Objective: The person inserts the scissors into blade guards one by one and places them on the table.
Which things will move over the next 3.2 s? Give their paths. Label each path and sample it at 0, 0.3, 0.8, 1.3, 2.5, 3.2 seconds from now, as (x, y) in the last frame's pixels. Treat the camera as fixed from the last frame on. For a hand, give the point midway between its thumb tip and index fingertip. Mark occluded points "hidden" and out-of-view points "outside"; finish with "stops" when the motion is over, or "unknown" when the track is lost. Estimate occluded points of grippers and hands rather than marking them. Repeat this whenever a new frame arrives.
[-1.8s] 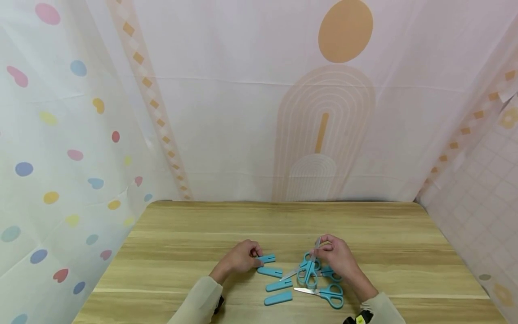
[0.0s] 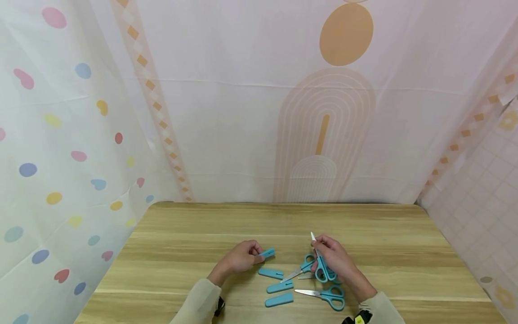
turquoise-handled scissors: (320, 260) (319, 261) (318, 258) (318, 258) (316, 252) (318, 247)
left hand: (251, 256) (252, 256) (255, 256) (256, 255) (257, 250) (257, 245)

